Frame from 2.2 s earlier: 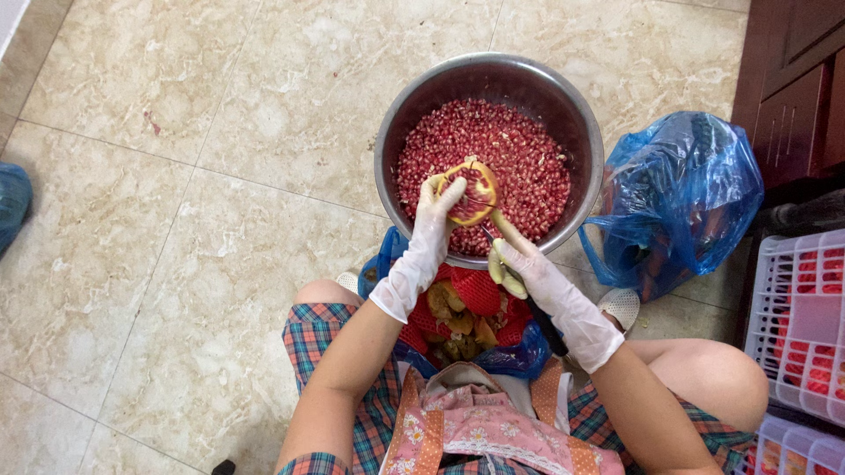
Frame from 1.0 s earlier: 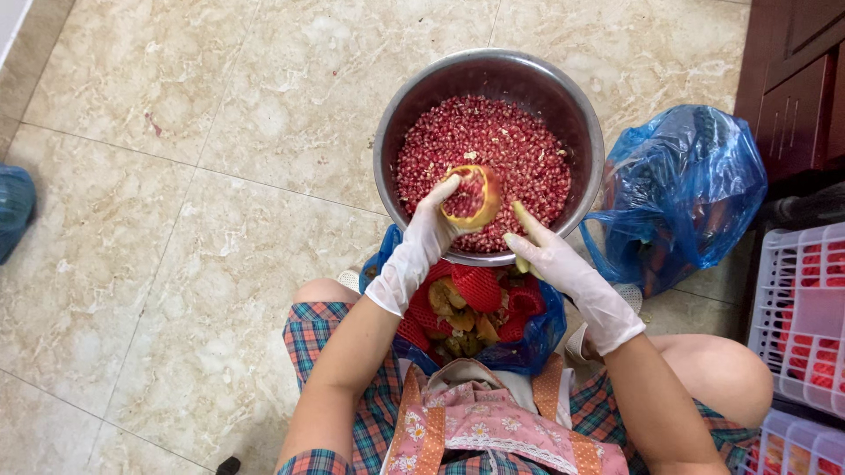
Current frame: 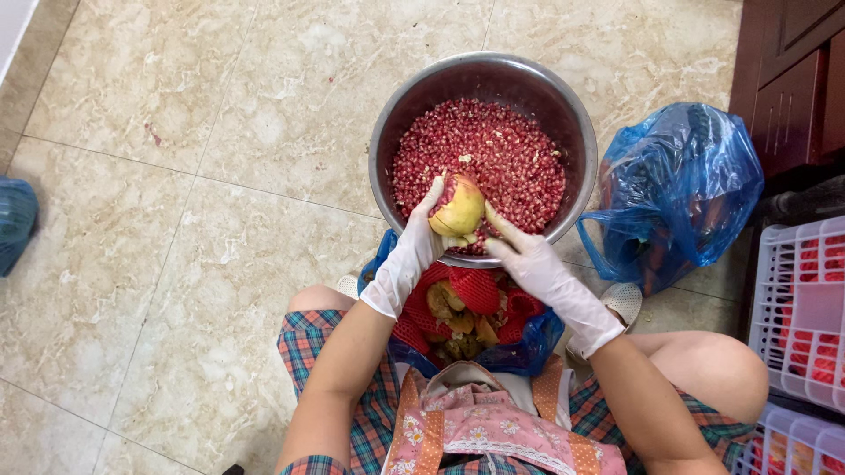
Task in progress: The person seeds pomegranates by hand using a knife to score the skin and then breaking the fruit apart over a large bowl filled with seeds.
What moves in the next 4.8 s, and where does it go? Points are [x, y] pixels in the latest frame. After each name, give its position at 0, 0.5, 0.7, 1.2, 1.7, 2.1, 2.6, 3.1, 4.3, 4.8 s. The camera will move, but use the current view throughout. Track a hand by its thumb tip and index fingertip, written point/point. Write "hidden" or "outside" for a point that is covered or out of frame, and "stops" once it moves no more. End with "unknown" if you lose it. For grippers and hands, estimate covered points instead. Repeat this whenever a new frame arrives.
yellow-red pomegranate: [457, 206] [476, 213] [479, 203] [473, 204] [482, 183] [488, 190] [475, 165] [474, 162] stops
black-handled knife: [512, 274] [505, 265] [510, 255] [519, 256] [519, 258] [518, 256] [511, 185] [566, 178] [492, 206] [487, 206]
left hand: [437, 180]/[471, 195] [481, 205]/[461, 190] [477, 202]/[459, 181] [431, 172]/[459, 177] [499, 212]/[459, 162] [501, 224]/[465, 161] [486, 158]/[480, 151] [459, 171]/[462, 169] [466, 164]/[484, 153] [468, 167]/[475, 157]
right hand: [489, 247]/[493, 205] [496, 194]/[484, 198] [501, 176]/[485, 193] [496, 195]/[492, 203] [502, 190]/[499, 206] [516, 181]/[507, 214] [486, 192]/[506, 162] [598, 158]/[565, 165] [496, 229]/[488, 236] [504, 225]/[494, 224]

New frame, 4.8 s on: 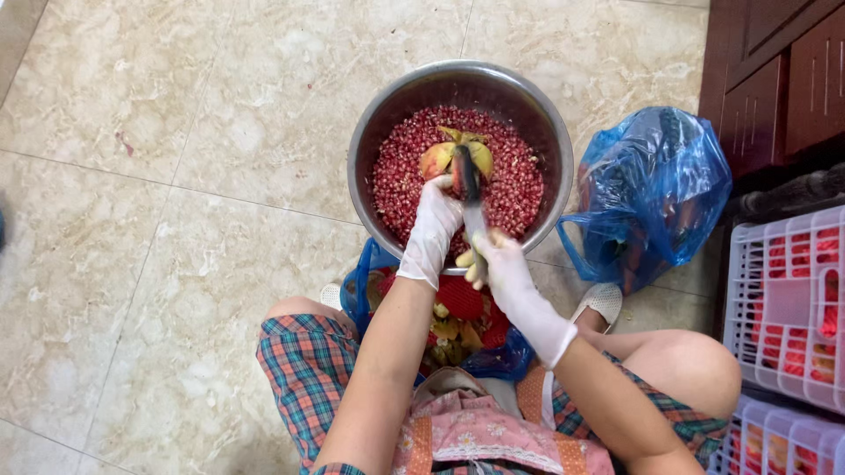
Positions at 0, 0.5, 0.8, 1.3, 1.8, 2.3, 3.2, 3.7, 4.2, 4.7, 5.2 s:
black-handled knife: [473, 208] [493, 177] [496, 172] [526, 159] [485, 195] [510, 169] [511, 186] [494, 181] [488, 190] [484, 202] [527, 157]
left hand: [452, 170]/[459, 159] [443, 162]/[454, 168] [457, 168]/[461, 165] [437, 160]/[452, 152] [450, 158]/[460, 157] [446, 157]/[461, 151] [449, 164]/[461, 154] [445, 164]/[457, 152] [450, 161]/[464, 151] stops
right hand: [489, 226]/[479, 226] [494, 214]/[485, 209] [503, 203]/[493, 200] [516, 216]/[497, 219] [496, 223]/[479, 230] [505, 233]/[495, 237] [503, 228]/[491, 225] [500, 232]/[489, 243] [496, 222]/[481, 226] [500, 218]/[488, 226] [525, 203]/[508, 204]

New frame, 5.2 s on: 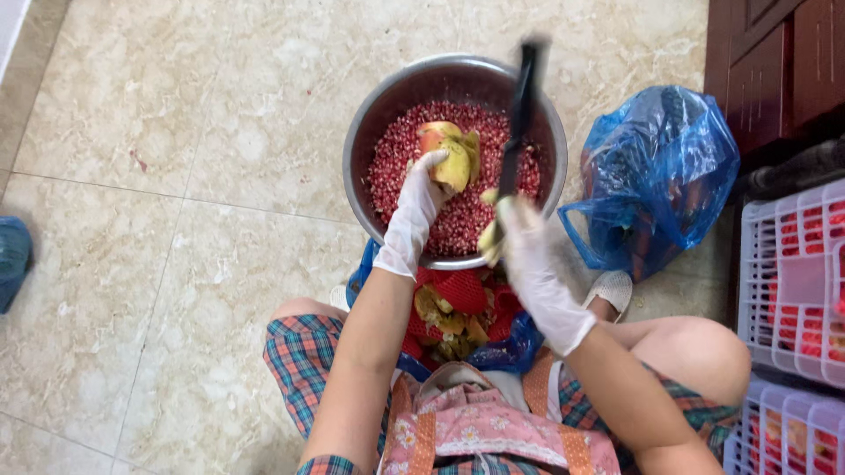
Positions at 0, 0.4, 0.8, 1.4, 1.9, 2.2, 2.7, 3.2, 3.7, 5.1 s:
black-handled knife: [511, 156] [477, 192] [485, 181] [506, 179] [484, 185] [481, 182] [476, 199] [474, 210] [504, 176] [467, 205]
right hand: [512, 202]/[496, 203] [485, 219]/[469, 231] [503, 216]/[487, 227] [505, 219]/[489, 222] [495, 234]/[480, 244] [494, 234]/[478, 244] [486, 232]/[477, 244] [490, 236]/[473, 243] [519, 207]/[507, 221] [480, 236]/[469, 246]

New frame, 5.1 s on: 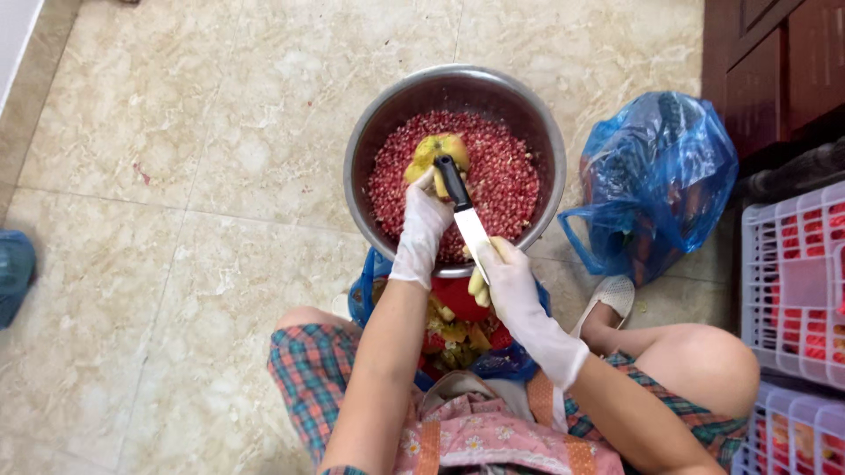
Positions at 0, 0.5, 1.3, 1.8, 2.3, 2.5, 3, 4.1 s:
yellow-red pomegranate: [437, 162] [438, 170] [436, 153] [431, 155] [436, 172] [435, 181] [450, 171] [441, 175]
black-handled knife: [465, 214] [462, 226] [489, 180] [477, 196] [485, 194] [477, 203] [542, 169] [471, 203]
left hand: [429, 167]/[448, 163] [430, 170]/[446, 164] [434, 178]/[438, 166] [434, 159]/[440, 164] [426, 191]/[429, 156] [429, 172]/[437, 171] [436, 163]/[458, 157] [429, 165]/[446, 156]
right hand: [478, 244]/[467, 254] [482, 245]/[467, 250] [490, 240]/[474, 249] [495, 236]/[482, 239] [503, 221]/[496, 233] [494, 236]/[487, 247] [521, 227]/[507, 222] [489, 248]/[479, 268]

